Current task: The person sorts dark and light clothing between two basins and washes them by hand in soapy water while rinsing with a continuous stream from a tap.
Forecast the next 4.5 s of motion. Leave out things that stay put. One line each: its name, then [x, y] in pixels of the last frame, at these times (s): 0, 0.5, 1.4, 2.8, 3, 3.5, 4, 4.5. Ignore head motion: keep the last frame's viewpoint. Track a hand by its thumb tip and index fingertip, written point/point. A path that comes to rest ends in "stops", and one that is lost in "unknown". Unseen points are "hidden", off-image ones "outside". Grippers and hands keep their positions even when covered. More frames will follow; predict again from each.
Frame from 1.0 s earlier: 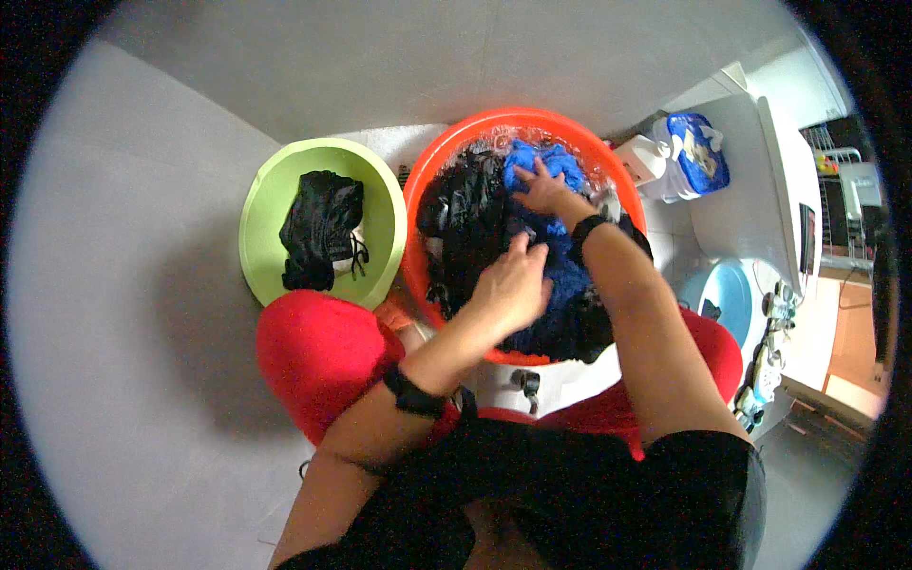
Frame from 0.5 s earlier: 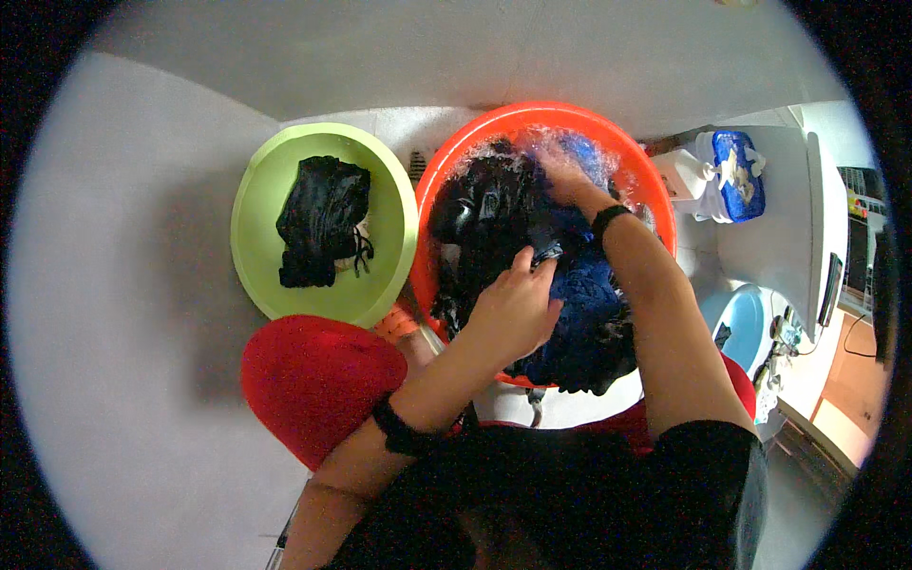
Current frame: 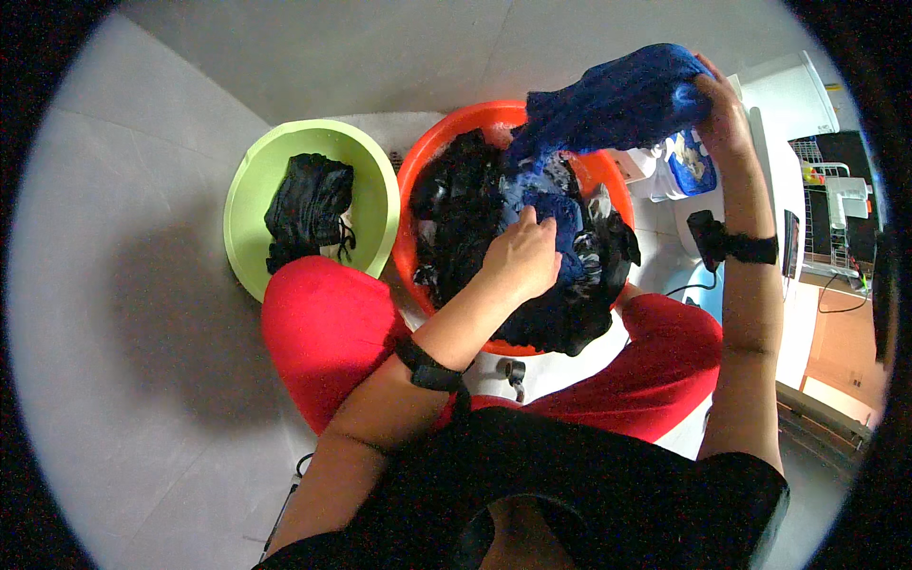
bright blue garment: [620, 103] [534, 156] [621, 136] [567, 195] [579, 200] [546, 225] [528, 262] [430, 226]
left hand: [556, 256]/[546, 221] [550, 261]/[541, 225] [569, 217]/[508, 139] [555, 214]/[516, 148] [534, 189]/[554, 177] [543, 204]/[537, 170] [533, 243]/[532, 211] [402, 162]/[378, 125]
right hand: [682, 75]/[665, 51] [521, 197]/[514, 162] [667, 139]/[669, 101] [616, 169]/[593, 161] [607, 170]/[614, 159] [587, 199]/[554, 194] [550, 223]/[514, 225] [502, 219]/[482, 200]

